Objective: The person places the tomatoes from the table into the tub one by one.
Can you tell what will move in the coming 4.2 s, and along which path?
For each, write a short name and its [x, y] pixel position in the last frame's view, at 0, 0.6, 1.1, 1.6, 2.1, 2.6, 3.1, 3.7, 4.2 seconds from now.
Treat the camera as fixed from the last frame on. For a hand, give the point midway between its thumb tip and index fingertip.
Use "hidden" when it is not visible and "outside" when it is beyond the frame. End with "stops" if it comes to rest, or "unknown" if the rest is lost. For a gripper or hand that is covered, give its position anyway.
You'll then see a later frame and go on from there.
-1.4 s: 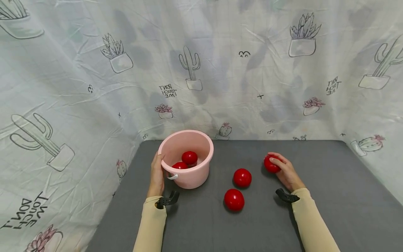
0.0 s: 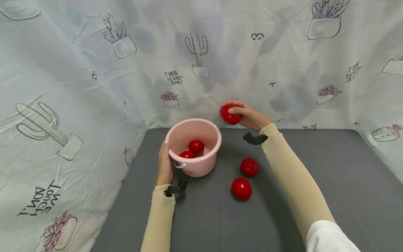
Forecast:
red tomato: [231, 114] [210, 121] [208, 123] [205, 127] [202, 134] [202, 150] stops
right hand: [223, 109] [201, 117] [198, 121] [194, 126] [190, 137] [188, 143] [211, 128] [244, 146] [242, 154]

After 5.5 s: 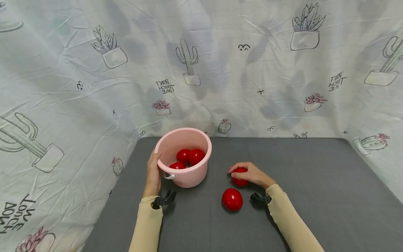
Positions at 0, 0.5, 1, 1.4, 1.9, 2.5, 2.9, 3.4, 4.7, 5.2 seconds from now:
red tomato: [240, 177] [244, 172] [249, 169] [247, 159] [244, 138] [221, 122] [204, 124] [190, 135] [185, 149] [180, 154]
right hand: [229, 175] [235, 168] [243, 162] [241, 150] [236, 129] [210, 113] [192, 116] [179, 128] [171, 147] [167, 145]

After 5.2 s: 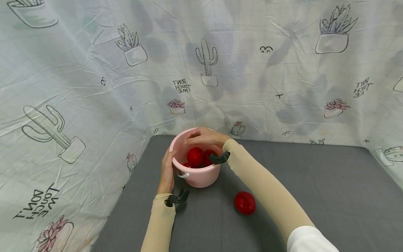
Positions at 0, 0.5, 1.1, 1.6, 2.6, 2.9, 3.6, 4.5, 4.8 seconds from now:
red tomato: [245, 203] [245, 203] [245, 203] [245, 203] [245, 203] [248, 199] [251, 192] [262, 147] [265, 136]
right hand: [182, 144] [185, 128] [233, 135] [240, 168] [233, 203] [237, 196] [241, 186] [254, 138] [254, 127]

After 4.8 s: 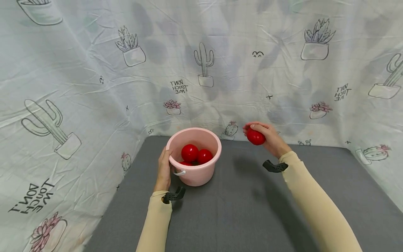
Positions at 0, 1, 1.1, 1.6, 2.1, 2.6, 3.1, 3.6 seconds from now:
red tomato: [256, 135] [240, 117] [236, 116] [209, 112] [192, 123] [190, 137] [191, 144] [191, 162]
right hand: [246, 126] [231, 108] [226, 107] [199, 104] [182, 115] [178, 131] [176, 140] [175, 136]

